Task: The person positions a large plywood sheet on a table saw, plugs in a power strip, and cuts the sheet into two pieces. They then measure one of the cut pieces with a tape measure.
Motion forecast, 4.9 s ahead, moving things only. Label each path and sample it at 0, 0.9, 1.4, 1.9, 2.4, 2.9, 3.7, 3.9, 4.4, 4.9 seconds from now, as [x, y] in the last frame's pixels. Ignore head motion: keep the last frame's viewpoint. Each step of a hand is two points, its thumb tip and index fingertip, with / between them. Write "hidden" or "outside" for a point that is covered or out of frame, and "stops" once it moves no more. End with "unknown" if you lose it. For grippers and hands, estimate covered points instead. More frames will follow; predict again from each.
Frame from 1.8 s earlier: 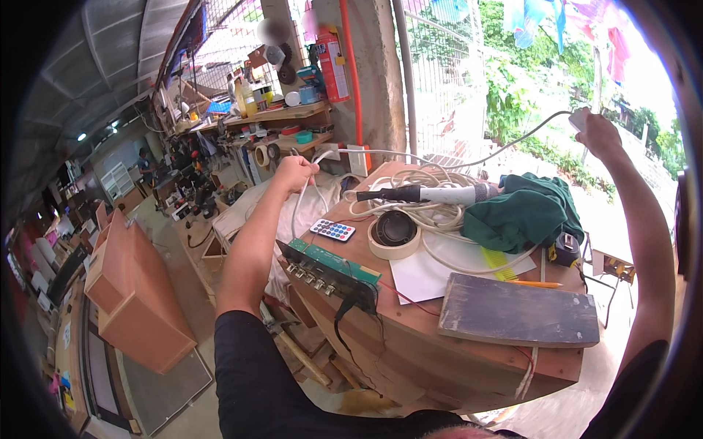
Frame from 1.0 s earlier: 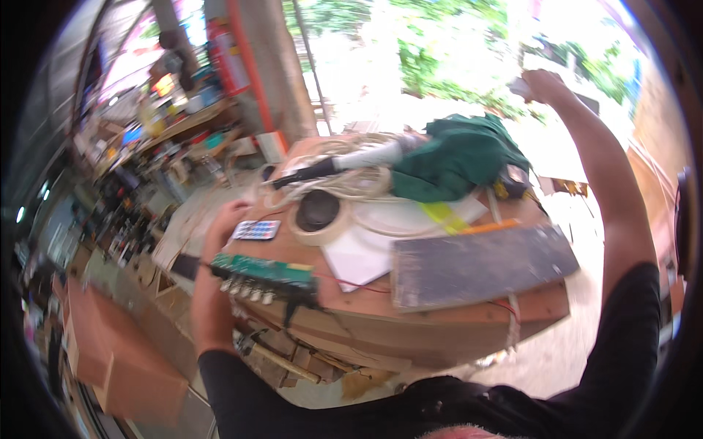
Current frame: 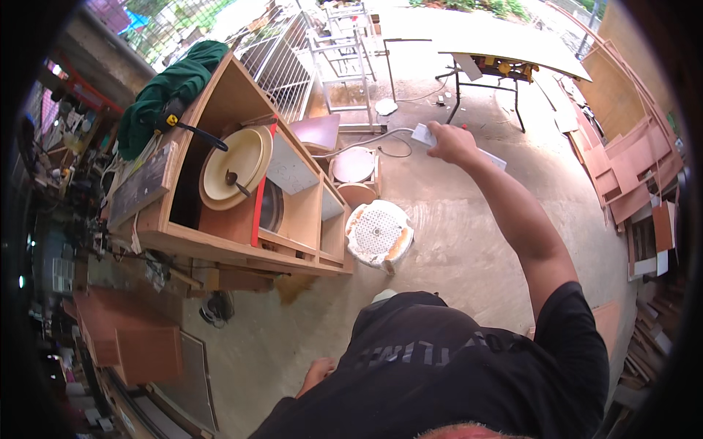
white power strip: [457, 146] [444, 146] [385, 151] [388, 170] [383, 161] [378, 157] [359, 172] stops
black power cord with plug: hidden [379, 146] [379, 146] [379, 146] [379, 149] [385, 155] [367, 149] [369, 155] stops
left hand: [327, 358]/[326, 359] [424, 123]/[437, 128] [355, 148]/[372, 142] [360, 178]/[378, 172] [372, 175]/[386, 174] [370, 171]/[379, 170] [365, 174]/[359, 182] [364, 168]/[354, 166] stops
right hand: [433, 153]/[435, 132] [432, 132]/[427, 120] [456, 123]/[455, 125] [416, 128]/[419, 128] [388, 159]/[392, 159] [389, 165]/[392, 162] [374, 149]/[375, 148] [376, 154]/[380, 153] [372, 154]/[377, 153] [372, 158]/[376, 159]

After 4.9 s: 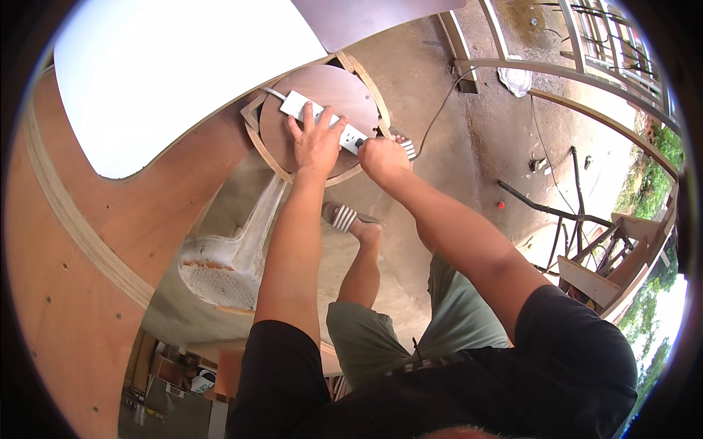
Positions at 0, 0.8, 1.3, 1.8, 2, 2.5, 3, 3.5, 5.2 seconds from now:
white power strip: [326, 123] [342, 133] stops
black power cord with plug: [361, 144] [374, 153] stops
large plywood sheet: [596, 307] [596, 307] [596, 307] [596, 307] [596, 307] [596, 307] [578, 317] [555, 330] [549, 323]
left hand: [334, 143]/[343, 119] [298, 263]/[276, 237] [373, 285]/[365, 258] [470, 341]/[465, 326] [501, 339]/[492, 323] [556, 337]/[543, 318] [559, 317]/[559, 308] [530, 332]/[530, 323] [516, 336]/[515, 328]
right hand: [367, 152]/[372, 157] [432, 267]/[446, 251] [454, 343]/[454, 337] [486, 347]/[484, 342] [484, 355]/[480, 349] [526, 367]/[525, 354] [533, 360]/[539, 352] [508, 377]/[516, 367] [501, 368]/[507, 358]

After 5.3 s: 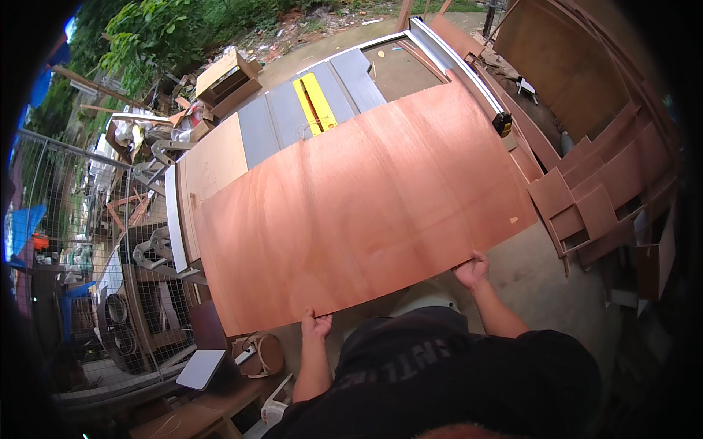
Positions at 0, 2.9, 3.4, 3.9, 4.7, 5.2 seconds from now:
large plywood sheet: [360, 211] hidden hidden [391, 177] [325, 178] [325, 184]
right hand: [474, 252]/[459, 241] [418, 115]/[410, 101] [384, 186]/[381, 181] [319, 208]/[303, 193] [300, 208]/[296, 191] [314, 227]/[311, 208]

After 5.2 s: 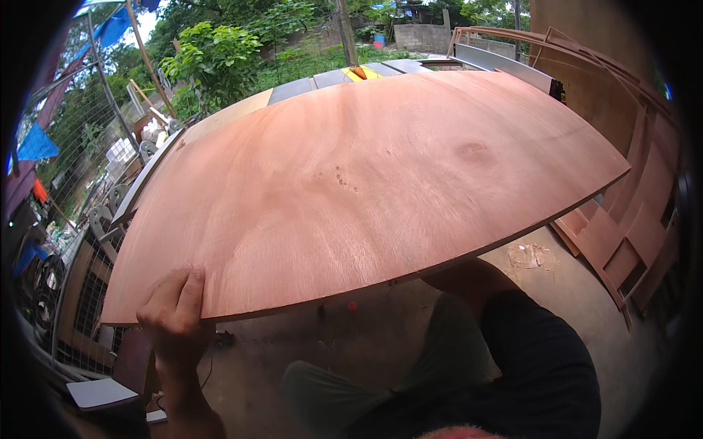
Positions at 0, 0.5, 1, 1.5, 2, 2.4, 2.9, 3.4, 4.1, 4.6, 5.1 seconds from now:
large plywood sheet: [351, 181] [377, 179] [424, 162] [444, 161] [437, 170] [432, 176] [421, 162] [404, 163] [391, 193] [397, 151] [394, 147]
left hand: [205, 291]/[194, 270] [215, 324]/[203, 304] [214, 337]/[184, 310] [233, 298]/[270, 312] [235, 335]/[259, 343] [240, 339]/[259, 344] [244, 329]/[263, 333] [254, 320]/[270, 328] [257, 299]/[272, 307] [260, 290]/[270, 298] [257, 286]/[268, 294]
right hand: [325, 219]/[326, 193] [532, 299]/[502, 292] [573, 230]/[544, 241] [569, 246]/[550, 273] [590, 213]/[565, 174] [584, 209]/[561, 189] [587, 211]/[564, 185] [589, 203]/[565, 178] unknown

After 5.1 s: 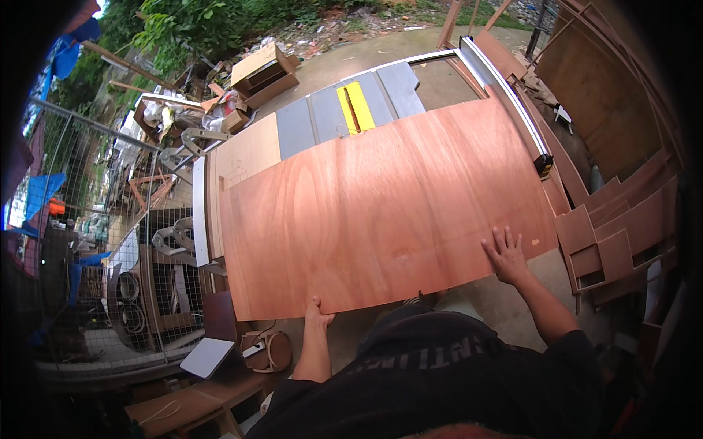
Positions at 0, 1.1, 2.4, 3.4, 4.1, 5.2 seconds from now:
large plywood sheet: [382, 213] [397, 200] [380, 187] [374, 171] [367, 165] [375, 159]
left hand: [316, 295]/[320, 293] [310, 287]/[318, 285] [311, 269]/[316, 270] [310, 251]/[315, 250] [310, 245]/[316, 249] [303, 260]/[298, 244]
right hand: [498, 260]/[486, 241] [494, 254]/[481, 233] [494, 232]/[479, 213] [489, 214]/[474, 193] [485, 201]/[470, 182] [491, 214]/[470, 180]

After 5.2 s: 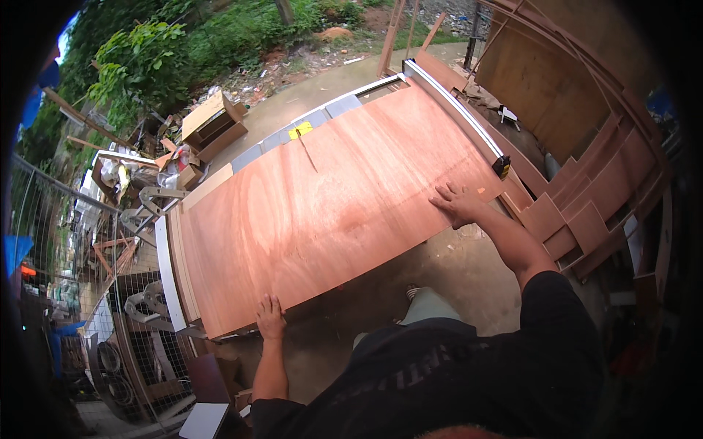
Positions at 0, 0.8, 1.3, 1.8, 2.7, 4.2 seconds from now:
left hand: [281, 311]/[273, 296] [280, 303]/[272, 288] [278, 300]/[270, 284] [277, 299]/[269, 283] [274, 298]/[266, 282] [269, 280]/[258, 271]

